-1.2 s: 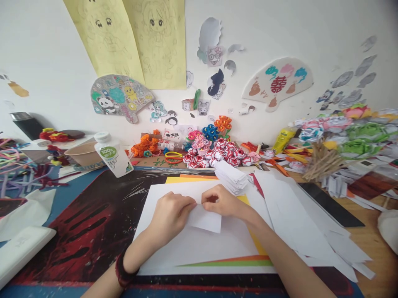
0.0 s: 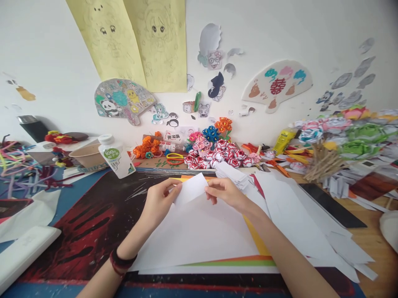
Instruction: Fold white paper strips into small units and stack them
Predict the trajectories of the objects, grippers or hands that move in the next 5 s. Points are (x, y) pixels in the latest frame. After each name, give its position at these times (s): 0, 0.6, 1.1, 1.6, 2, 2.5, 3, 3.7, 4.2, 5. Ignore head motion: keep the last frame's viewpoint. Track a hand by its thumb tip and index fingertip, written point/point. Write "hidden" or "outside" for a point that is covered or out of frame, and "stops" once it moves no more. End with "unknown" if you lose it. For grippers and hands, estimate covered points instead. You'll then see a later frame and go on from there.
small folded white paper: (192, 190) (198, 194) (198, 201) (199, 220) (198, 226) (199, 229) (202, 218) (198, 201) (196, 192) (199, 197)
left hand: (181, 186)/(183, 187) (191, 194)/(194, 188) (191, 190)/(195, 190) (197, 197)/(195, 199) (198, 199)/(197, 204) (198, 198)/(197, 203) (193, 193)/(193, 196) (186, 186)/(183, 191) stops
right hand: (207, 187)/(208, 196) (207, 194)/(208, 197) (208, 187)/(202, 188) (201, 200)/(200, 204) (200, 202)/(199, 206) (200, 200)/(200, 205) (204, 191)/(203, 194) (209, 184)/(209, 188) (209, 185)/(206, 185) (209, 185)/(209, 187)

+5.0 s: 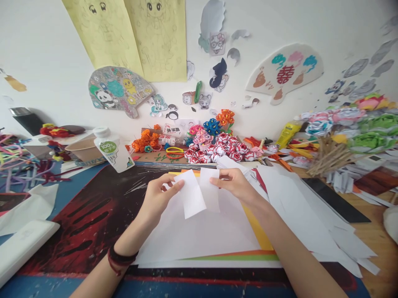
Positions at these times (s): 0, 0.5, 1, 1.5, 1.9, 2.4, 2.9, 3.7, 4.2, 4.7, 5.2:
small folded white paper: (199, 192) (196, 185) (198, 178) (196, 176) (196, 176) (198, 177) (199, 187) (199, 185) stops
left hand: (184, 181)/(183, 186) (184, 180)/(183, 186) (181, 178)/(178, 187) (184, 180)/(184, 187) (182, 180)/(181, 188) (187, 183)/(184, 192) (189, 189)/(181, 199) (190, 194)/(187, 185) (187, 193)/(186, 184) (183, 191)/(183, 180) (190, 190)/(183, 196)
right hand: (210, 179)/(210, 182) (209, 180)/(206, 181) (212, 176)/(211, 179) (210, 178)/(209, 181) (210, 179)/(212, 184) (210, 178)/(207, 180) (207, 190)/(207, 191) (211, 199)/(205, 183) (212, 196)/(207, 181) (214, 194)/(210, 180) (207, 194)/(202, 187)

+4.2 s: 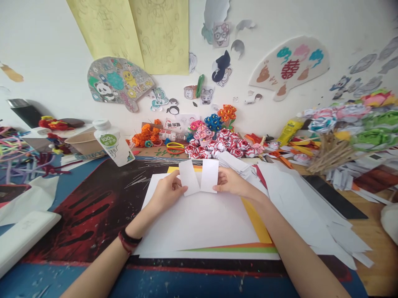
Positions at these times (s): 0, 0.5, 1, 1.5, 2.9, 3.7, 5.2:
left hand: (187, 187)/(186, 178) (183, 185)/(184, 174) (191, 184)/(183, 190) (192, 183)/(187, 190) (192, 182)/(193, 187) (191, 179)/(193, 185) (190, 184)/(189, 185)
right hand: (212, 190)/(208, 176) (214, 189)/(210, 175) (207, 188)/(202, 182) (202, 189)/(196, 192) (202, 186)/(208, 192) (201, 180)/(212, 189) (203, 184)/(210, 191)

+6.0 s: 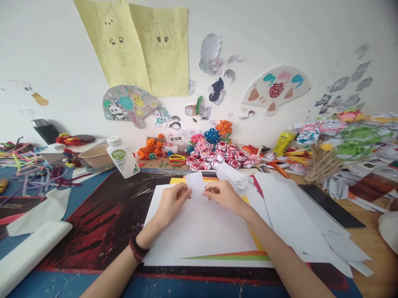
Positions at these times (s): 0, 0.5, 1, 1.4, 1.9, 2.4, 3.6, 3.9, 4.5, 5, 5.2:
small folded white paper: (196, 185) (232, 165) (234, 174) hidden hidden hidden hidden hidden hidden hidden hidden
stack of small white paper pieces: (232, 176) (232, 176) (232, 176) (231, 177) (236, 170) (242, 174) (244, 178) (242, 180) (242, 178) (239, 173) (234, 171)
left hand: (191, 190)/(189, 197) (191, 191)/(193, 195) (191, 198)/(195, 202) (192, 200)/(195, 203) (224, 182)/(234, 177) (229, 183)/(252, 168) (228, 185)/(246, 179) (228, 186)/(250, 182) (227, 180)/(254, 176) (224, 177)/(245, 166) (223, 169)/(231, 163)
right hand: (204, 192)/(207, 199) (239, 167)/(237, 170) (240, 171)/(241, 167) (245, 181)/(250, 168) (251, 173)/(246, 165) (248, 171)/(243, 167) (258, 174)/(252, 171) (256, 175)/(249, 172) (253, 174)/(247, 170) (238, 174)/(239, 164) (231, 180)/(239, 163)

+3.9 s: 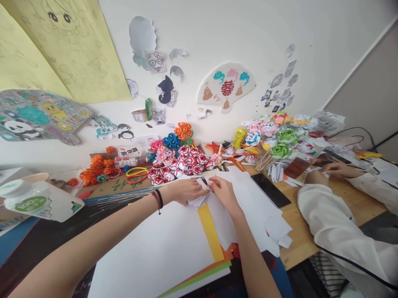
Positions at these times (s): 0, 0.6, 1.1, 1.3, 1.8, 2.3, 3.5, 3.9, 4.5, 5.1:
stack of small white paper pieces: (199, 197) (197, 197) (194, 194) (189, 191) (182, 190) (182, 192) (186, 189) (205, 221) (170, 224) (164, 239)
left hand: (189, 201)/(208, 193) (187, 197)/(210, 189) (183, 194)/(201, 180) (180, 189)/(187, 181) (164, 209)/(170, 208) (160, 211)/(166, 208) (196, 191)/(196, 197) (217, 237)/(209, 231) (166, 240)/(171, 226) (162, 265)/(158, 230)
right hand: (214, 183)/(208, 180) (211, 184)/(205, 180) (195, 189)/(198, 175) (190, 197)/(197, 175) (185, 203)/(189, 181) (189, 201)/(190, 184) (193, 200)/(192, 183) (204, 230)/(213, 208) (163, 237)/(174, 206) (155, 254)/(173, 207)

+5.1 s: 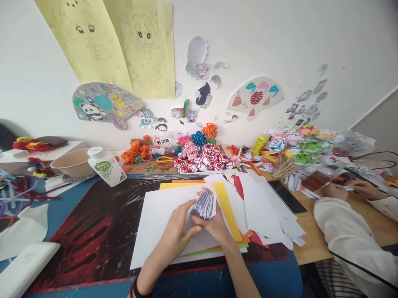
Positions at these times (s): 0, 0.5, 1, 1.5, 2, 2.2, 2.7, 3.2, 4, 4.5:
left hand: (199, 225)/(196, 201) (197, 218)/(194, 196) (197, 214)/(194, 195) (199, 217)/(198, 196) (195, 211)/(195, 195) (196, 212)/(200, 198) (197, 213)/(202, 199) (193, 213)/(199, 194) (198, 211)/(206, 193) (210, 221)/(204, 186)
right hand: (194, 217)/(207, 187) (196, 224)/(209, 186) (202, 221)/(210, 190) (200, 219)/(213, 186) (203, 220)/(211, 189) (199, 216)/(204, 192) (197, 220)/(207, 189) (197, 216)/(202, 195) (197, 219)/(202, 189) (200, 223)/(204, 187)

